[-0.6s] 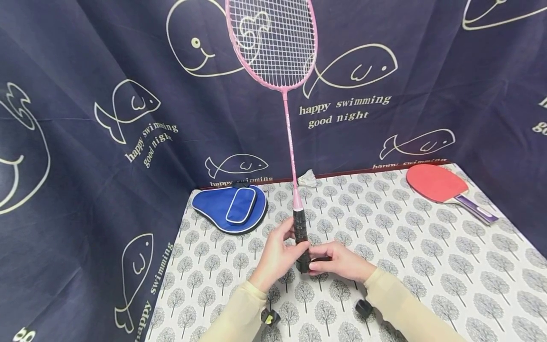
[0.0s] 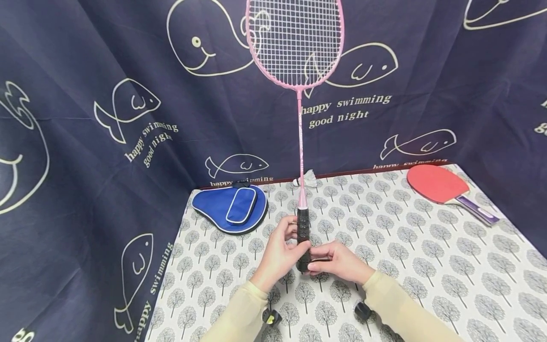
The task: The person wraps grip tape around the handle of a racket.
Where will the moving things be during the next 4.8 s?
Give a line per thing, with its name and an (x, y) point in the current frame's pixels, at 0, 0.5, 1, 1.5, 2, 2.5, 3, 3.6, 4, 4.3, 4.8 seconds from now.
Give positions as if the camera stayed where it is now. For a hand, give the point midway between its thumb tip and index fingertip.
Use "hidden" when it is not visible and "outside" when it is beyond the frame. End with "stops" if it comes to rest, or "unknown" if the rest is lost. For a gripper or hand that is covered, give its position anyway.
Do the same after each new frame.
pink badminton racket with black grip: (301, 131) (292, 133) (300, 134) (295, 135) (293, 136) (296, 136) (299, 137) (300, 138) (299, 138) (296, 139) (292, 139)

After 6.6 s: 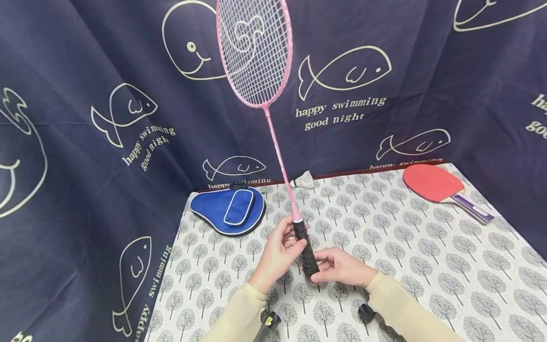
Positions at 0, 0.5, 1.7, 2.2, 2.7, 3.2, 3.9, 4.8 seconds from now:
pink badminton racket with black grip: (277, 145) (279, 145) (277, 150) (281, 149) (278, 168) (281, 184) (297, 197) (303, 230)
left hand: (310, 232) (314, 229) (314, 228) (314, 212) (291, 183) (276, 174) (238, 177) (184, 212)
right hand: (313, 273) (314, 273) (321, 273) (328, 269) (354, 273) (375, 270) (406, 261) (436, 253)

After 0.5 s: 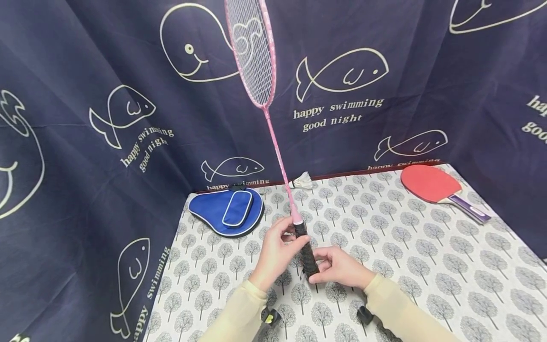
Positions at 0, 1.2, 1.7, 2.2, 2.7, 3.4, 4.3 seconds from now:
pink badminton racket with black grip: (277, 146) (275, 151) (279, 150) (276, 169) (279, 185) (295, 198) (301, 231)
left hand: (312, 229) (312, 229) (312, 212) (289, 184) (274, 175) (236, 178) (183, 213)
right hand: (312, 274) (319, 274) (326, 270) (352, 274) (373, 270) (404, 262) (433, 254)

